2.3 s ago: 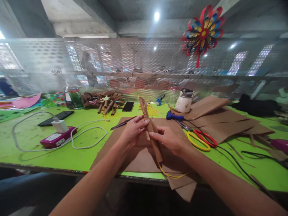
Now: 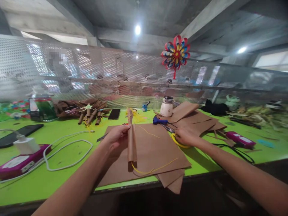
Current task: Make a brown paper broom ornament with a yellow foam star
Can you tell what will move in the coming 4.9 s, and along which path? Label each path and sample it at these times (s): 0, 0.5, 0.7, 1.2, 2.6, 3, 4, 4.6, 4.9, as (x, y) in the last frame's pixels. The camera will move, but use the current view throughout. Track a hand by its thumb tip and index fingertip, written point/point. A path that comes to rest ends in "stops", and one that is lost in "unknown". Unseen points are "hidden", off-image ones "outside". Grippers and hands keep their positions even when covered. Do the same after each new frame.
right hand: (177, 137)/(177, 138) (179, 137)/(176, 135) (167, 124)/(167, 125) (157, 122)/(158, 120) (159, 123)/(156, 131) (159, 122)/(158, 131) stops

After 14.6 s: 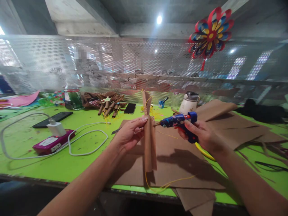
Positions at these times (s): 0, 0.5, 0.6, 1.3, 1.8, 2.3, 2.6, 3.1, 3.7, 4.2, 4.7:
blue hot glue gun: (180, 121) (182, 120) (182, 120) (181, 121) (183, 121) (180, 128) (180, 124) (179, 127) (180, 126) (180, 124) (178, 129)
right hand: (186, 123)/(181, 131) (185, 122)/(180, 130) (186, 122)/(180, 130) (186, 123)/(180, 130) (189, 123)/(181, 129) (184, 130)/(179, 139) (185, 127)/(179, 134) (184, 130)/(181, 139) (184, 129)/(185, 140) (183, 128)/(184, 137) (183, 132)/(180, 140)

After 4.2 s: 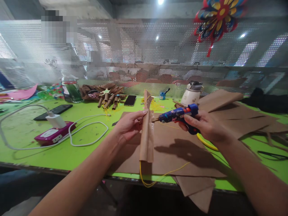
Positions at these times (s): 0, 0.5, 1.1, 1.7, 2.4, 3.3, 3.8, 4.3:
blue hot glue gun: (181, 115) (179, 119) (177, 122) (178, 121) (178, 121) (178, 125) (177, 121) (178, 120)
right hand: (184, 118)/(185, 128) (184, 122)/(181, 131) (181, 125)/(179, 134) (182, 125)/(180, 134) (182, 125)/(178, 133) (182, 129)/(183, 138) (180, 126)/(176, 131) (181, 124)/(185, 134)

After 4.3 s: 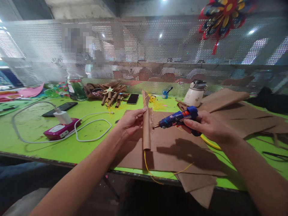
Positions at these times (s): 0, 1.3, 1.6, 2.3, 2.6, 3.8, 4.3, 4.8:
blue hot glue gun: (180, 118) (180, 118) (180, 121) (179, 124) (179, 124) (179, 126) (179, 124) (180, 127)
right hand: (183, 122)/(187, 132) (183, 122)/(181, 131) (183, 125)/(182, 133) (182, 129)/(176, 133) (182, 130)/(177, 133) (183, 131)/(181, 134) (182, 130)/(179, 134) (183, 133)/(181, 137)

